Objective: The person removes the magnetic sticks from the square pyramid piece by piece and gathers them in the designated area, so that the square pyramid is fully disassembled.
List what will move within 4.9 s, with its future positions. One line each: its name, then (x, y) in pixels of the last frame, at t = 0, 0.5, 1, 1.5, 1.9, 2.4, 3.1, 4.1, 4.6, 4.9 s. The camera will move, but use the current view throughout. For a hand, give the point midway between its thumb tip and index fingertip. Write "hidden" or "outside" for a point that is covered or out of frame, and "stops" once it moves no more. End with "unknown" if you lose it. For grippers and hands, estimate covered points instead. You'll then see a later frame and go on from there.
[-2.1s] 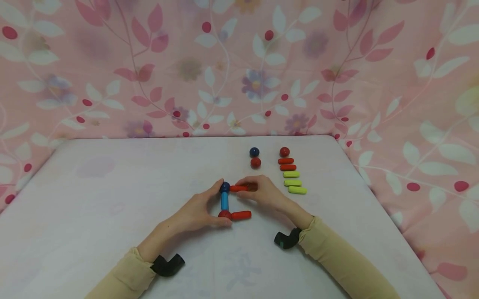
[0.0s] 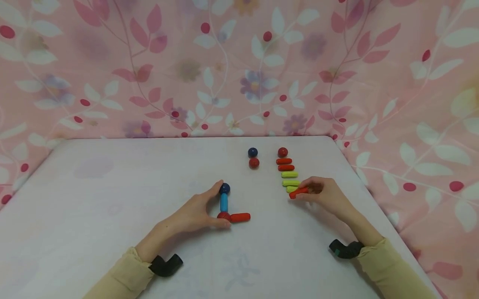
right hand: (296, 193) (301, 198) (302, 196) (302, 193) (302, 191) (303, 191) (256, 187) (233, 216) stops

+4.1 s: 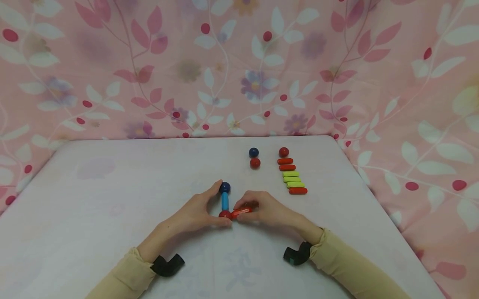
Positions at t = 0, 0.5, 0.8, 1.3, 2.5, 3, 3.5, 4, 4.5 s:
red magnetic stick: (241, 213) (241, 212) (243, 212) (264, 198) (274, 190) (275, 190) (277, 191) stops
right hand: (234, 216) (230, 217) (231, 218) (253, 200) (264, 189) (265, 188) (262, 180) (228, 180) (227, 187)

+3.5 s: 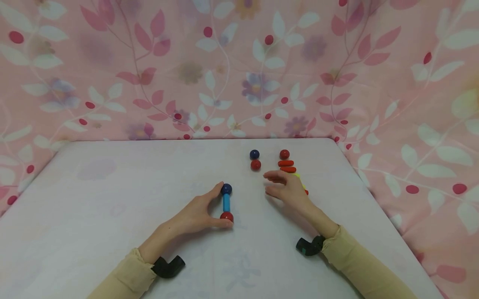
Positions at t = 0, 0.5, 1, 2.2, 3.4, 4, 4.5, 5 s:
dark blue magnetic ball: (227, 189) (226, 189) (231, 190) (248, 195) (249, 195) (250, 180) (254, 174) (255, 175)
red magnetic ball: (227, 218) (226, 218) (226, 219) (217, 197) stops
left hand: (226, 203) (225, 203) (228, 204) (216, 198) stops
right hand: (263, 182) (229, 182) (227, 188) (241, 198) (242, 198) (245, 180) (250, 173) (252, 174)

